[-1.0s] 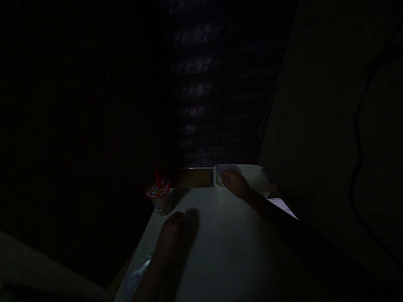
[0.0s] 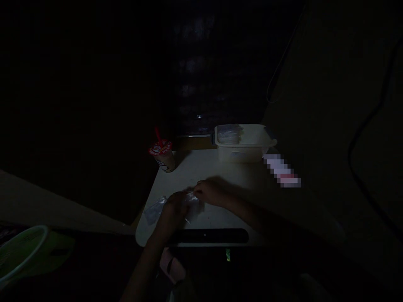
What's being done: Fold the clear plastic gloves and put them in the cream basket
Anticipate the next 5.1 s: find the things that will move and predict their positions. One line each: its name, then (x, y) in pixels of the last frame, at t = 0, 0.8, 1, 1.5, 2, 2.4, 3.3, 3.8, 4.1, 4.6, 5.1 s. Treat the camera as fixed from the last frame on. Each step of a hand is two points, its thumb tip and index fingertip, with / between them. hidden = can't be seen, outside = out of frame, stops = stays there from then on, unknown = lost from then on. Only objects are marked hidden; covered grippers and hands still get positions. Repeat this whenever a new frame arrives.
clear plastic glove: (192, 206) (223, 183) (225, 183) (231, 193) (229, 184) (230, 183) (233, 187) (236, 188) (235, 182) (226, 184) (227, 187)
left hand: (186, 203)/(188, 194) (215, 177)/(215, 177) (217, 179)/(217, 180) (224, 187)/(222, 184) (214, 181)/(213, 181) (215, 182)/(214, 181) (208, 181)/(210, 178) (212, 180)/(215, 178) (214, 179)/(214, 182) (224, 207)/(224, 193) (228, 217)/(228, 201)
right hand: (196, 194)/(195, 198) (230, 179)/(225, 180) (230, 178)/(226, 177) (233, 179)/(228, 179) (241, 179)/(237, 180) (242, 178)/(238, 179) (244, 176)/(242, 177) (250, 167)/(248, 170) (245, 156)/(243, 160) (237, 206)/(230, 200) (241, 195)/(233, 192)

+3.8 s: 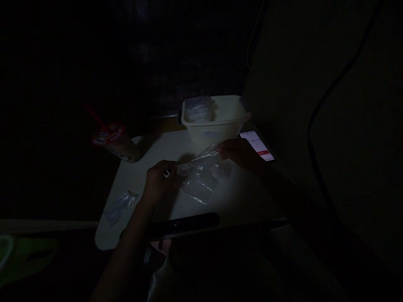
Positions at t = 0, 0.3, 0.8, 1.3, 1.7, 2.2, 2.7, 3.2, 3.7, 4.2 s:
clear plastic glove: (201, 176) (202, 169) (195, 171) (197, 174) (199, 178) (197, 180) (194, 181) (198, 186) (204, 188) (205, 189)
left hand: (176, 169)/(180, 166) (179, 168)/(180, 170) (195, 195)/(195, 180) (199, 203)/(200, 187) (200, 207)/(201, 190) (185, 195)/(183, 180) (180, 206)/(182, 194) (184, 213)/(189, 201) (178, 203)/(177, 192) (181, 203)/(181, 192)
right hand: (218, 150)/(216, 154) (214, 137)/(213, 142) (207, 192)/(201, 187) (212, 180)/(204, 178) (204, 157)/(197, 153) (201, 187)/(194, 176) (193, 177)/(189, 173) (177, 171)/(174, 173) (191, 170)/(190, 167) (200, 170)/(196, 170)

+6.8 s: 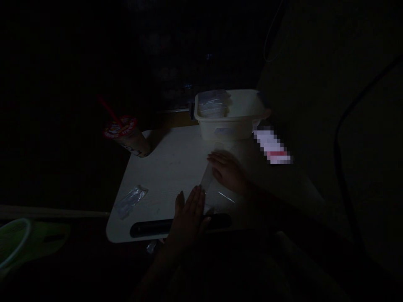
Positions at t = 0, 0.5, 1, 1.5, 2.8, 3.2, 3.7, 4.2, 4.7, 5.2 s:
clear plastic glove: (219, 186) (216, 185) (219, 179) (217, 175) (222, 173) (224, 178) (222, 178) (220, 182) (219, 190) (219, 190)
left hand: (207, 215)/(205, 194) (206, 220)/(209, 198) (204, 223)/(204, 202) (208, 203)/(212, 187) (226, 176)/(230, 164) (221, 172)/(220, 174) (226, 190)/(225, 172) (203, 193)/(207, 174) (203, 215)/(210, 194) (204, 207)/(210, 201)
right hand: (212, 171)/(204, 163) (210, 183)/(206, 167) (243, 156)/(244, 152) (235, 159)/(235, 163) (236, 170)/(237, 158) (238, 176)/(234, 173) (231, 188)/(225, 173) (236, 227)/(226, 208) (234, 220)/(231, 217) (241, 204)/(234, 199)

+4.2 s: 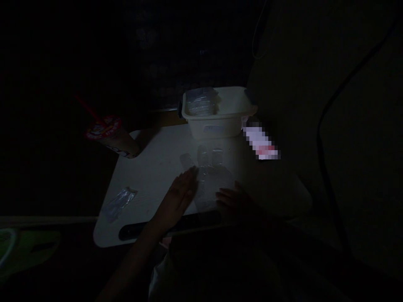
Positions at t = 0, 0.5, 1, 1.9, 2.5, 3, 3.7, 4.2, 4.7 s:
left hand: (192, 193)/(196, 173) (193, 215)/(199, 193) (193, 207)/(199, 200) (188, 191)/(190, 194) (179, 184)/(178, 178) (201, 193)/(195, 175) (201, 193)/(194, 173) (210, 204)/(214, 196) (188, 177)/(190, 181)
right hand: (225, 224)/(216, 206) (222, 217)/(220, 215) (230, 202)/(224, 197) (224, 189)/(218, 184) (221, 182)/(218, 173) (220, 178)/(215, 168) (208, 181)/(211, 165) (222, 168)/(216, 160) (230, 158)/(217, 168)

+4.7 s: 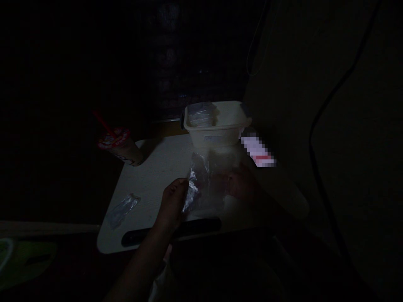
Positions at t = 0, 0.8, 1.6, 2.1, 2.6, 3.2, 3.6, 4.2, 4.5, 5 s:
clear plastic glove: (207, 185) (208, 197) (211, 191) (209, 191) (212, 190) (203, 182) (201, 183) (207, 191) (209, 183) hidden
left hand: (190, 183)/(192, 187) (190, 193)/(196, 195) (203, 204)/(204, 185) (206, 201)/(203, 184) (206, 201)/(203, 184) (198, 178)/(200, 184) (197, 177)/(199, 179) (198, 187)/(203, 185) (194, 184)/(200, 177) (207, 196)/(206, 178)

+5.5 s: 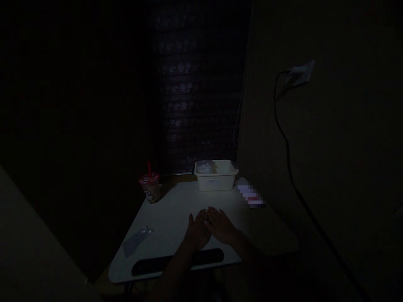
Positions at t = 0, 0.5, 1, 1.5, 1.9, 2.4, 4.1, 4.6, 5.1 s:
left hand: (211, 227)/(210, 213) (210, 226)/(208, 215) (214, 243)/(210, 225) (214, 244)/(209, 225) (214, 244)/(209, 225) (215, 244)/(209, 225) (206, 233)/(203, 225) (209, 227)/(207, 221) (205, 229)/(202, 224)
right hand: (205, 222)/(205, 211) (208, 223)/(208, 213) (209, 234)/(207, 222) stops

